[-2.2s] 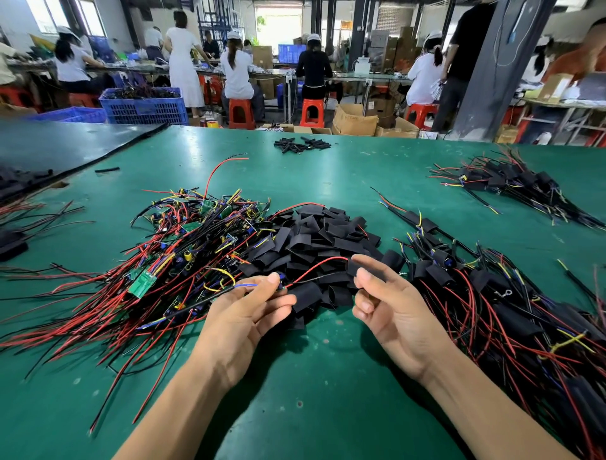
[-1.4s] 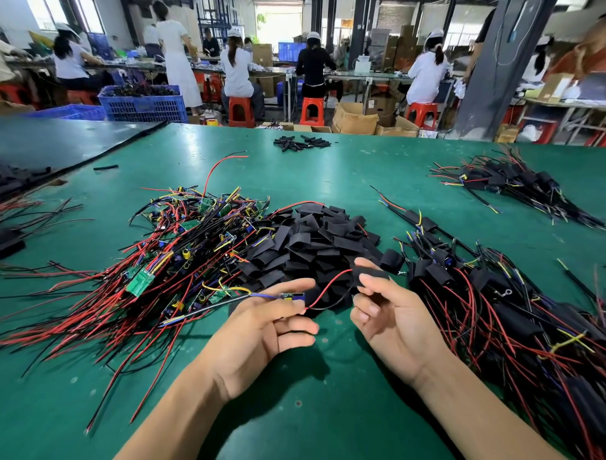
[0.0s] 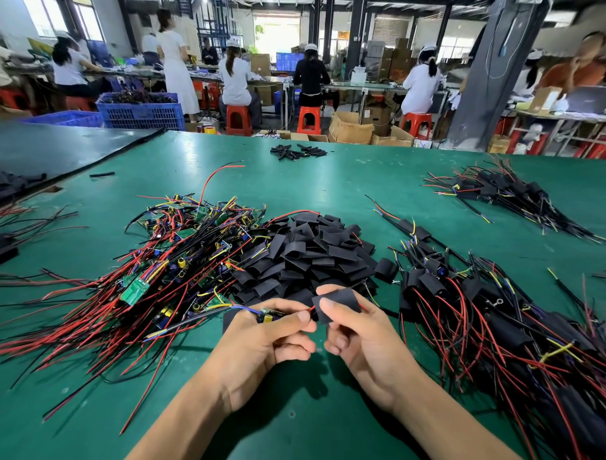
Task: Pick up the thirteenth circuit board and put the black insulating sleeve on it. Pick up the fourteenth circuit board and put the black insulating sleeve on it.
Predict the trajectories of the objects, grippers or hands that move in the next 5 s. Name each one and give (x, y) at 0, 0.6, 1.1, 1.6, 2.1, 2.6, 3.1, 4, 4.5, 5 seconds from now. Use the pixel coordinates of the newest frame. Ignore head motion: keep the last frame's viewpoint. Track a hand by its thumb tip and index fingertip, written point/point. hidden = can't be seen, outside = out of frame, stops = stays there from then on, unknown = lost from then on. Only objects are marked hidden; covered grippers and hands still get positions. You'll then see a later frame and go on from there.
small circuit board with wires: (270, 316) (283, 304) (295, 300) (294, 298) (302, 301) (315, 300) (308, 308) (386, 276) stops
black insulating sleeve: (336, 304) (340, 299) (332, 298) (325, 299) (322, 301) (321, 300) (310, 308) (386, 276) stops
left hand: (310, 322)/(311, 317) (289, 296)/(302, 299) (293, 296)/(302, 307) (293, 292)/(296, 293) (298, 297)/(297, 308) (302, 305)/(308, 306) (298, 308)/(308, 306) (220, 292)/(228, 279) (227, 296)/(231, 290) (220, 287)/(218, 275)
right hand: (318, 308)/(317, 295) (335, 289)/(337, 303) (331, 294)/(325, 303) (322, 304)/(314, 299) (313, 305)/(311, 297) (315, 305)/(310, 293) (314, 298)/(294, 313) (388, 265)/(377, 296) (362, 274)/(352, 299) (358, 274)/(346, 298)

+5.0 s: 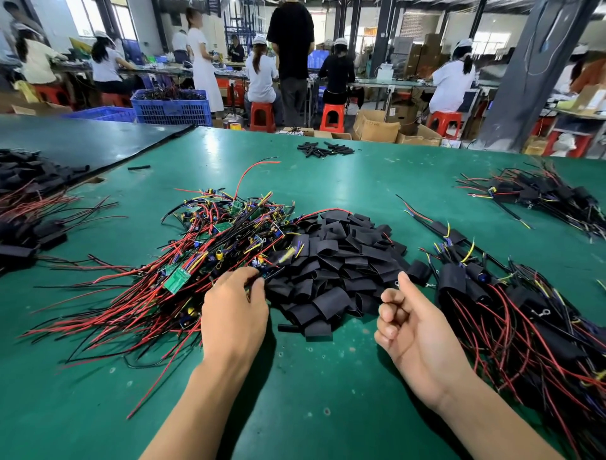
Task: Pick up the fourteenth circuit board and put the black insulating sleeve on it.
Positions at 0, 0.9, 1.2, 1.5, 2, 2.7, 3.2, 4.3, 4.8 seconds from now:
small circuit board with wires: (248, 283) (324, 308) (347, 276) (370, 302) (358, 322) (285, 290) (284, 286) (290, 287) (266, 274)
black insulating sleeve: hidden hidden hidden hidden hidden hidden (377, 277) (359, 297) (379, 282)
left hand: (255, 281)/(253, 269) (367, 316)/(366, 299) (369, 333)/(357, 350) (349, 299)/(358, 311) (365, 324)/(365, 312) (290, 277)/(286, 283) (292, 283)/(277, 278) (300, 283)/(285, 280) (276, 270)/(265, 270)
right hand: (397, 275)/(384, 299) (377, 288)/(359, 283) (413, 271)/(388, 266) (409, 267)/(382, 259) (375, 286)/(364, 283) (344, 326)/(338, 308) (377, 292)/(374, 260) (366, 310)/(360, 289) (382, 294)/(381, 275)

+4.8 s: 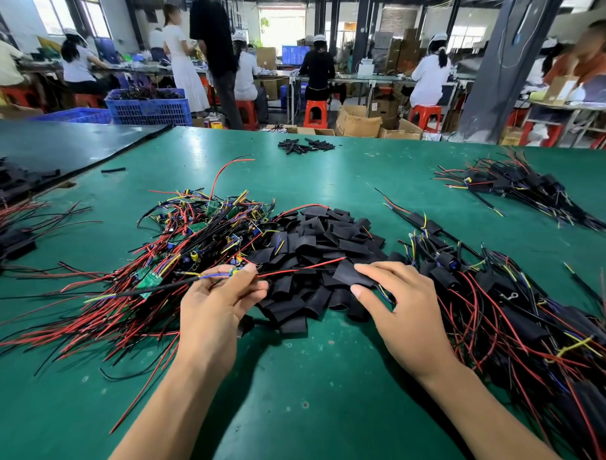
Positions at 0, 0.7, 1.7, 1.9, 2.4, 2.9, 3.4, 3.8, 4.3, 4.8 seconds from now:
small circuit board with wires: (241, 272) (239, 274) (242, 271) (243, 272) (287, 295) (294, 294) (293, 301) (294, 306) (308, 298) (321, 304)
black insulating sleeve: (354, 275) (354, 273) (363, 268) (357, 271) (323, 308) (323, 302) (319, 309) (314, 316) (323, 305) (329, 305)
left hand: (251, 268)/(240, 269) (252, 269)/(242, 271) (253, 268)/(241, 270) (257, 269)/(245, 272) (300, 292)/(289, 292) (281, 272)/(286, 287) (288, 276)/(280, 296) (293, 281)/(287, 305) (297, 298)/(304, 298) (304, 306)/(303, 305)
right hand: (357, 286)/(357, 268) (358, 285)/(355, 265) (365, 280)/(366, 262) (359, 286)/(358, 266) (325, 323)/(320, 286) (326, 317)/(323, 276) (321, 328)/(321, 283) (316, 335)/(320, 279) (324, 325)/(330, 280) (331, 321)/(328, 288)

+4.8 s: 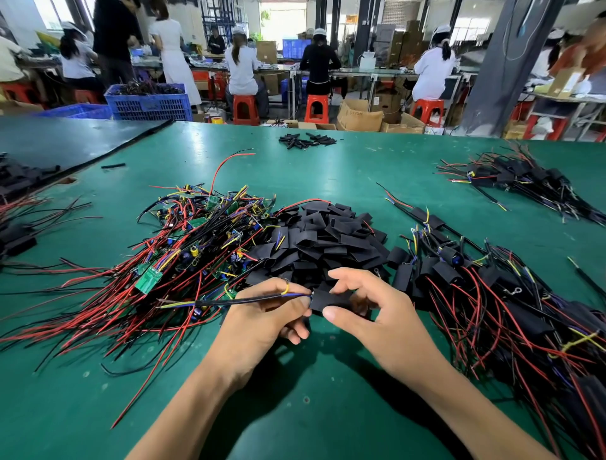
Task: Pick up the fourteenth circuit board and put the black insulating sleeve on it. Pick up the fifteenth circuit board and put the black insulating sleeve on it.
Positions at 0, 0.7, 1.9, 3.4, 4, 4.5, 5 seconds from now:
small circuit board with wires: (322, 300) (305, 285) (446, 247) (470, 259) stops
black insulating sleeve: (330, 301) (308, 285) (446, 247) (470, 259) stops
small circuit board with wires: hidden hidden hidden (273, 288) (330, 299) (344, 347) (274, 282)
left hand: (305, 301)/(304, 301) (291, 286)/(299, 284) (293, 283)/(302, 282) (290, 285)/(301, 275) (290, 279)/(293, 279) (346, 324)/(346, 321) (261, 273)/(262, 271)
right hand: (332, 316)/(329, 283) (315, 306)/(318, 320) (460, 250)/(426, 263) (336, 291)/(331, 287) (384, 257)/(360, 261) (359, 262)/(346, 273) (348, 310)/(360, 284)

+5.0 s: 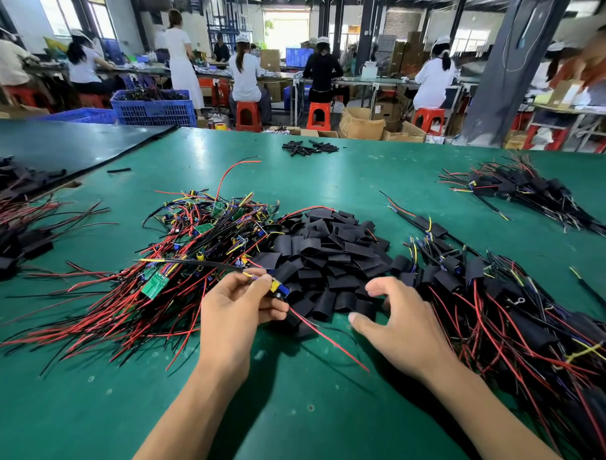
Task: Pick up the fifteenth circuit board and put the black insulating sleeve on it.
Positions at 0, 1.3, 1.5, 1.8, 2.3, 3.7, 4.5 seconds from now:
small circuit board with wires: (278, 288) (242, 278) (246, 275) (247, 276) (255, 275) (263, 279) (260, 279)
black insulating sleeve: hidden (370, 292) (357, 301) (363, 293) (369, 291) (376, 282) (375, 286)
left hand: (266, 279)/(267, 277) (243, 271)/(238, 269) (242, 271)/(238, 267) (245, 274)/(242, 274) (254, 272)/(257, 277) (263, 277)/(261, 278) (258, 275)/(254, 275)
right hand: (351, 317)/(363, 291) (352, 298)/(359, 285) (345, 307)/(347, 294) (357, 304)/(346, 288) (351, 299)/(356, 285) (359, 296)/(364, 275) (355, 296)/(359, 276)

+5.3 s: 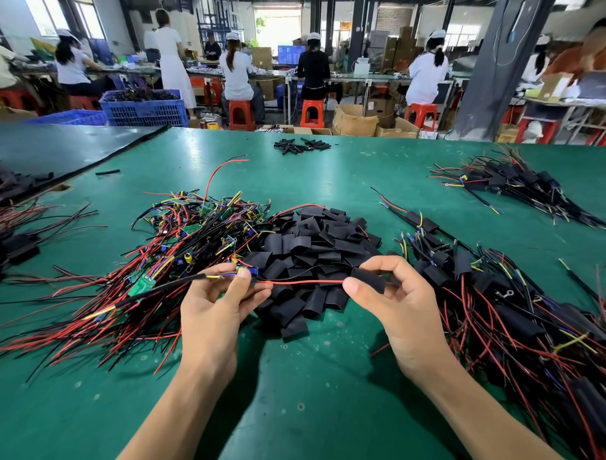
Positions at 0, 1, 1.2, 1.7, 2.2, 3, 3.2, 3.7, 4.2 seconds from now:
small circuit board with wires: (247, 273) (253, 272) (256, 272) (258, 273) (271, 279) (257, 276) (261, 274) (296, 288) (300, 288)
black insulating sleeve: (367, 280) (372, 279) (373, 279) (373, 278) (349, 296) (325, 272) (326, 260) (330, 289) (321, 288)
left hand: (242, 271)/(235, 266) (251, 272)/(244, 267) (253, 273)/(248, 268) (255, 273)/(249, 267) (270, 279)/(265, 272) (257, 273)/(254, 274) (259, 275)/(258, 276) (295, 290)/(291, 287) (297, 290)/(290, 283)
right hand: (349, 290)/(359, 270) (346, 286)/(365, 270) (347, 284)/(365, 269) (354, 281)/(362, 266) (327, 308)/(340, 284) (348, 285)/(372, 247) (345, 273)/(340, 276) (343, 281)/(321, 271) (327, 299)/(321, 278)

